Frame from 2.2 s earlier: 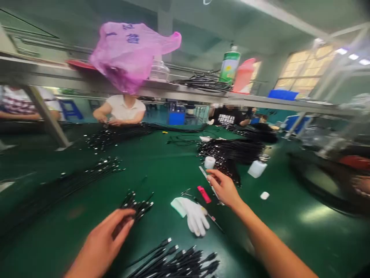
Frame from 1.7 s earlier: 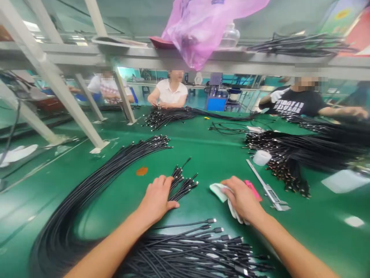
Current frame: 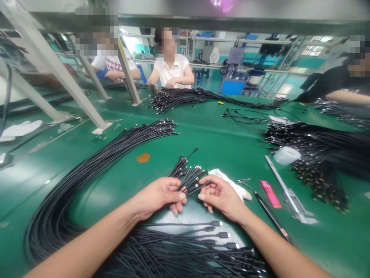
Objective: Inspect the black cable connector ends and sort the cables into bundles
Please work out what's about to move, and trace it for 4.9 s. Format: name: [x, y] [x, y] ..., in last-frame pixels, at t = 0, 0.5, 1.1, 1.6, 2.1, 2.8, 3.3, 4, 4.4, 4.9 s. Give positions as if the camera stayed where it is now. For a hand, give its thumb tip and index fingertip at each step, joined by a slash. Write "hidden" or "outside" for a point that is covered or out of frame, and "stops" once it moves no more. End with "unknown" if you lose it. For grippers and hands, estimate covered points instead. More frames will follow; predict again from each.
white glove with green cuff: [231, 185] [231, 185] [227, 188] [201, 221] [211, 213] [220, 197] [204, 209] [207, 209] [221, 193] [204, 208]
bunch of black cables: [179, 184] [177, 185] [178, 191] [179, 191] [180, 192] [179, 187] stops
single black cable: [197, 188] [195, 190] [196, 201] hidden hidden [197, 199] [190, 201] [190, 202] [196, 199] [190, 201]
right hand: [198, 197]/[200, 184] [202, 197]/[203, 185] [222, 176]/[220, 173] [197, 209]/[190, 207] [205, 200]/[197, 196] [210, 186]/[206, 184] [200, 191]/[201, 198] [200, 197]/[202, 201] [215, 174]/[215, 185] [199, 195]/[202, 202]

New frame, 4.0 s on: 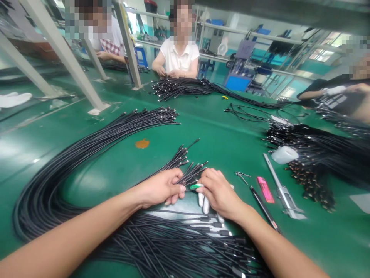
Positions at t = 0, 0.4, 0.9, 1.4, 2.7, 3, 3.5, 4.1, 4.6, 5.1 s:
white glove with green cuff: [203, 198] [219, 184] [202, 197] [260, 161] [263, 164] stops
single black cable: [188, 190] [194, 188] [188, 189] [198, 187] [195, 192] [195, 193] hidden hidden hidden hidden
left hand: [190, 188]/[182, 186] [189, 187]/[180, 184] [191, 189]/[182, 186] [191, 188]/[181, 185] [191, 191]/[183, 185] [191, 192]/[183, 186] [191, 196]/[187, 188] [191, 197]/[187, 191] [192, 195]/[187, 191] [193, 193]/[188, 191]
right hand: [197, 186]/[199, 190] [215, 166]/[214, 176] [197, 184]/[199, 191] [256, 152]/[254, 150] [203, 197]/[204, 188] [203, 197]/[203, 189] [207, 194]/[212, 206] [202, 200]/[199, 196] [201, 198]/[203, 200] [201, 196]/[199, 194]

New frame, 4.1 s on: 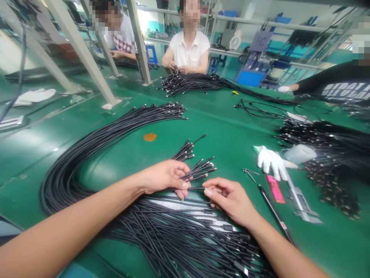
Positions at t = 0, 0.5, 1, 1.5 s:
left hand: [194, 188]/[191, 182] [195, 186]/[191, 183] [196, 185]/[192, 183] [197, 178]/[190, 182]
right hand: [205, 192]/[202, 189] [205, 190]/[206, 193] [205, 188]/[203, 186] [213, 176]/[212, 181]

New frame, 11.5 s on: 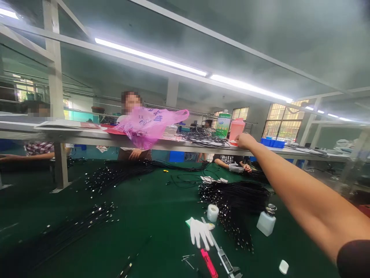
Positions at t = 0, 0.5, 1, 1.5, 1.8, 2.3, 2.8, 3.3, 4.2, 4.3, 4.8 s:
single black cable: hidden hidden hidden hidden hidden hidden hidden hidden [147, 276] [149, 274] outside
single black cable: hidden hidden [161, 246] [162, 254] [147, 233] [151, 252] [157, 258] [155, 258] [154, 254] [153, 251] [154, 246]
right hand: [235, 136]/[234, 139] [165, 260]/[155, 256] [160, 251]/[147, 252] [164, 250]/[157, 252] [152, 275]/[149, 273] outside outside outside outside outside outside

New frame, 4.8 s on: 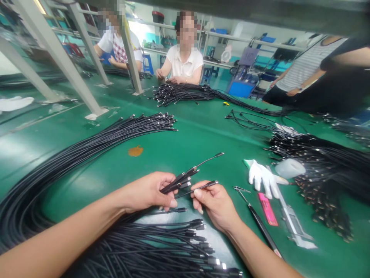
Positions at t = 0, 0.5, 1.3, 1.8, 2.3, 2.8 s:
bunch of black cables: [172, 185] [173, 182] [171, 183] [171, 176] stops
single black cable: [199, 188] [196, 191] [194, 201] stops
single black cable: [208, 160] [207, 161] [216, 177] [212, 176] stops
left hand: [180, 206]/[173, 196] [182, 193]/[179, 193] [182, 195]/[179, 192] [180, 185]/[180, 182] stops
right hand: [194, 191]/[191, 190] [198, 188]/[197, 190] [211, 177]/[203, 177] [211, 177]/[205, 180] [209, 177]/[203, 183] [206, 179]/[208, 190]

